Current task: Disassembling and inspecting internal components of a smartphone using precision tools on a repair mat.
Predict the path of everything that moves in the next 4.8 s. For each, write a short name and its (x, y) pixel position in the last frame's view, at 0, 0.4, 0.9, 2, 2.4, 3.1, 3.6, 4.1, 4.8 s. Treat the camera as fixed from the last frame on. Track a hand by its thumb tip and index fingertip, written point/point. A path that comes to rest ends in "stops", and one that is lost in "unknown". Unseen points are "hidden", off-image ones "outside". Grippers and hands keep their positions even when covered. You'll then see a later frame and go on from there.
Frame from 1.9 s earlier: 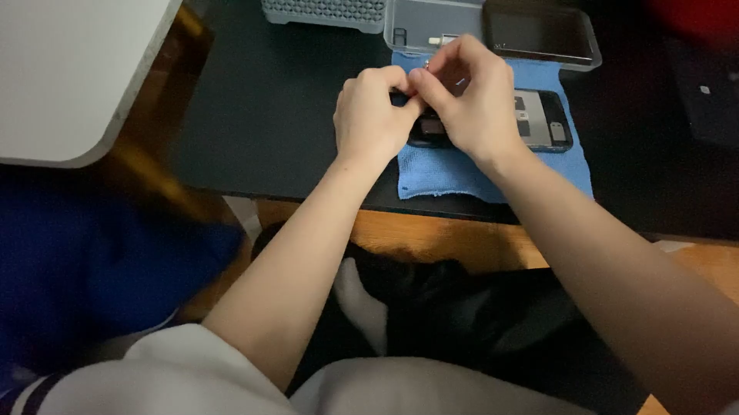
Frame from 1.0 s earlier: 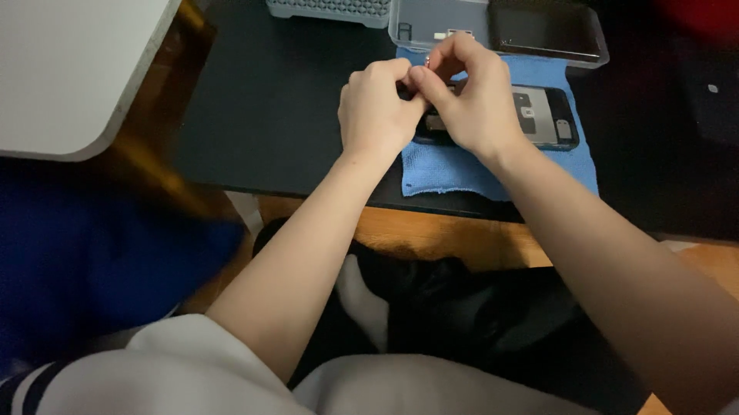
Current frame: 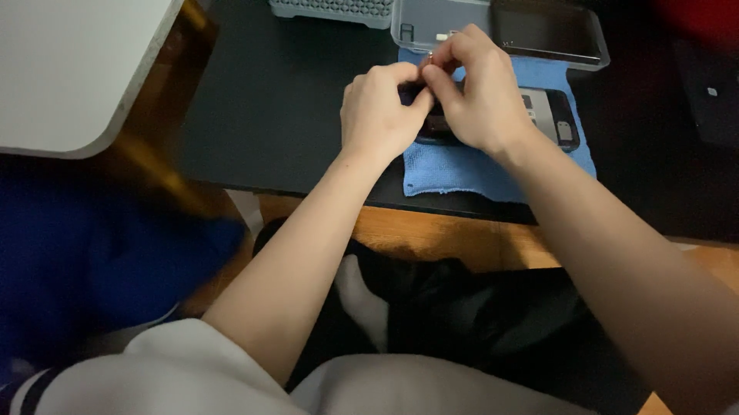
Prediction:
small silver precision screwdriver: (430, 59) (434, 61) (441, 59) (437, 53) (440, 61) (445, 73) (481, 82) (473, 87) (494, 60)
white and silver tool holder tube: (446, 37) (446, 37) (446, 37) (446, 37) (446, 37) (446, 37) (446, 37) (435, 69) (430, 69)
left hand: (432, 84)/(430, 89) (430, 84)/(423, 98) (431, 89)/(432, 90) (396, 96)/(418, 71) (399, 95)/(418, 80) (394, 103)/(418, 76) (455, 36)/(459, 20) (428, 71)/(426, 72) (418, 60)/(422, 93)
right hand: (431, 69)/(431, 71) (419, 71)/(438, 68) (438, 66)/(428, 77) (435, 62)/(423, 74) (421, 51)/(426, 77) (442, 82)/(439, 80) (488, 71)/(488, 90) (482, 77)/(485, 94) (509, 59)/(497, 72)

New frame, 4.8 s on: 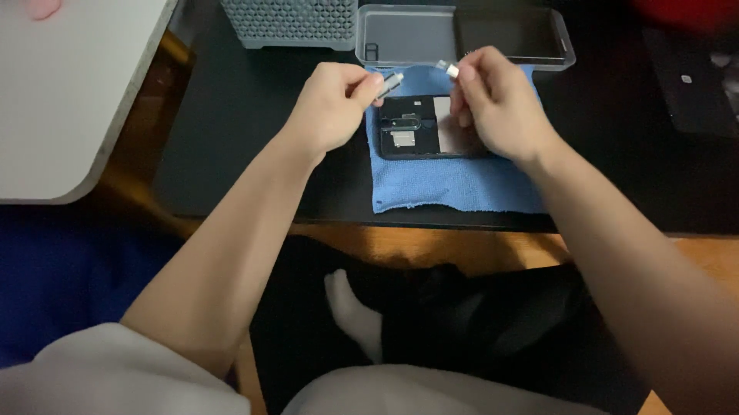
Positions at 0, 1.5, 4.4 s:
small silver precision screwdriver: (450, 70) (474, 48) (288, 304)
white and silver tool holder tube: (389, 84) (415, 38) (408, 49)
left hand: (376, 77)/(385, 108) (413, 38)/(410, 38) unknown
right hand: (464, 68)/(455, 81) (472, 61)/(471, 62) (243, 403)/(273, 351)

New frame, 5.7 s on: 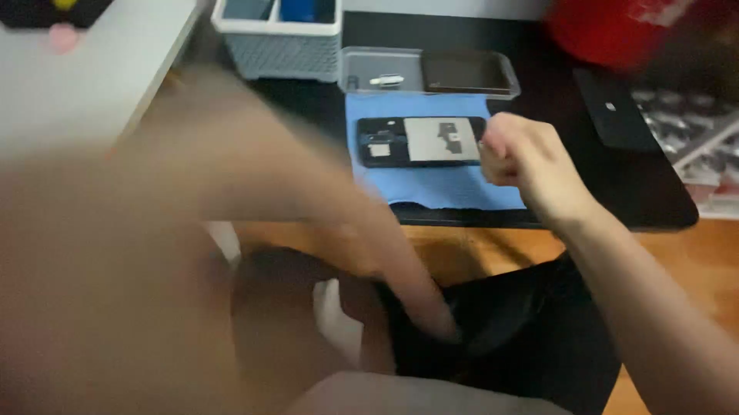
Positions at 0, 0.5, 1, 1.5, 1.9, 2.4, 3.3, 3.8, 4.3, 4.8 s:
small silver precision screwdriver: hidden (438, 101) (410, 103) (384, 105) (363, 106) (368, 104) (361, 109) (366, 105) stops
right hand: (490, 117)/(484, 155) (439, 115)/(437, 107) (389, 123)/(390, 116) (373, 113)/(374, 120) (356, 118)/(363, 121) (357, 105)/(370, 124) (356, 116)/(376, 122) (358, 108)/(376, 122) (360, 116)/(378, 123) (357, 109)/(378, 122)

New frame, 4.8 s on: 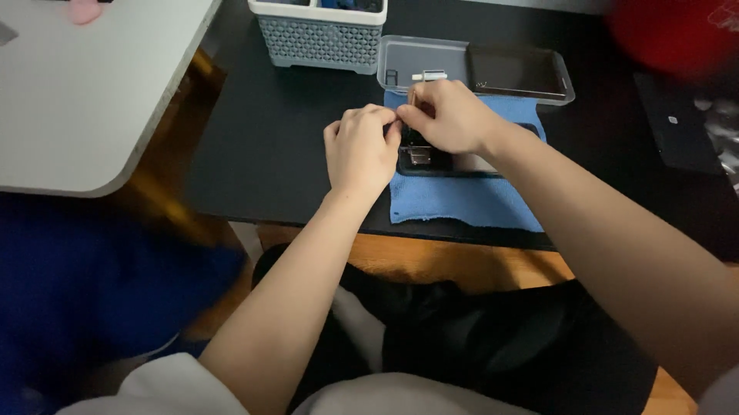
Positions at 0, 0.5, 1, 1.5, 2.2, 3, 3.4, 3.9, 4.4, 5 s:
small silver precision screwdriver: (412, 101) (418, 105) (463, 109) hidden hidden hidden hidden (457, 109) stops
brown-handled screwdriver: hidden hidden hidden hidden (454, 113) (461, 71) (423, 57) (425, 47) (447, 63) (466, 59)
left hand: (396, 123)/(400, 126) (398, 122)/(403, 122) (346, 30)/(353, 34) (337, 21)/(329, 2) (427, 101)/(440, 69) (393, 131)/(402, 113) stops
right hand: (399, 108)/(421, 123) (411, 96)/(421, 112) (461, 113)/(466, 104) (440, 102)/(437, 100) (489, 58)/(438, 47) (437, 66)/(433, 107) (402, 64)/(415, 104) (403, 45)/(413, 93) (420, 63)/(422, 108) (445, 51)/(432, 96)

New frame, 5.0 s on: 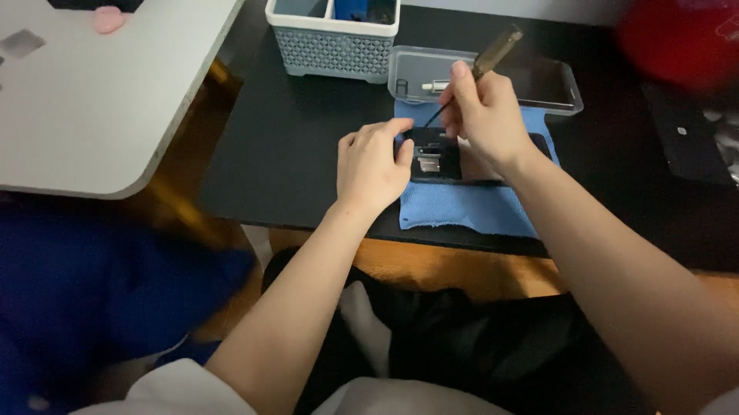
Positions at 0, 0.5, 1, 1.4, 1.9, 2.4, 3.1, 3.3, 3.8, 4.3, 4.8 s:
brown-handled screwdriver: (476, 71) (410, 77) (384, 80) (392, 63) (389, 101) outside (286, 2) stops
left hand: (406, 142)/(414, 124) (409, 144)/(408, 120) (410, 146)/(400, 129) (410, 147)/(404, 118) (377, 78)/(376, 77) outside (318, 27)/outside (373, 38)/outside (453, 148)/(447, 127) (451, 146)/(447, 125) (446, 121)/(442, 114)
right hand: (455, 64)/(443, 107) (394, 100)/(410, 114) (379, 111)/(409, 116) (387, 86)/(416, 106) (401, 133)/(403, 122) (674, 123)/(677, 116) (672, 135)/(678, 130) (672, 134)/(676, 125) (672, 136)/(682, 125) (639, 74)/(616, 63) (430, 122)/(423, 110)

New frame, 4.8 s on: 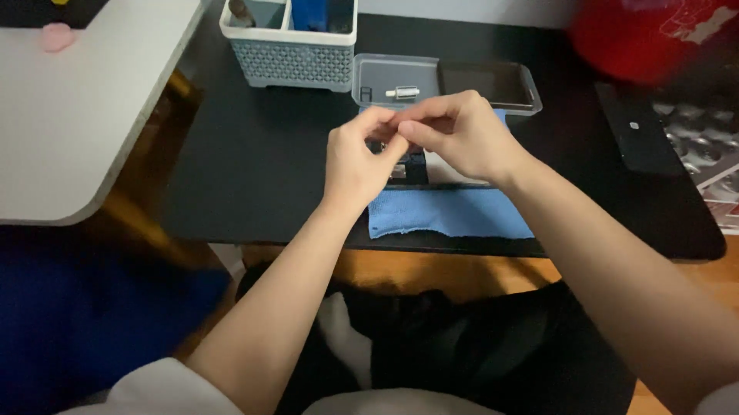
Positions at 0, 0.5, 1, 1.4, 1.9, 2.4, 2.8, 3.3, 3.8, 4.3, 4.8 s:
white and silver tool holder tube: (402, 92) (402, 92) (402, 92) (402, 92) (402, 92) (404, 89) (406, 87) (365, 28) (320, 25) hidden hidden
small black phone component: hidden (381, 110) (399, 79) (376, 82) (378, 91) stops
left hand: (411, 127)/(407, 121) (378, 103)/(381, 98) (366, 103)/(369, 101) (373, 104)/(368, 102) (376, 108)/(363, 106) (378, 110)/(373, 90) (379, 112)/(376, 96) (374, 109)/(370, 93) (362, 105)/(359, 96) (361, 108)/(354, 96) (353, 109)/(350, 90)
right hand: (396, 129)/(388, 117) (387, 114)/(389, 106) (409, 70)/(409, 75) (386, 72)/(385, 76) (390, 83)/(388, 88) (390, 85)/(389, 86) (412, 90)/(409, 84) (368, 36)/(368, 26) (325, 31)/(314, 9) (332, 48)/(321, 33) (306, 63)/(313, 44)

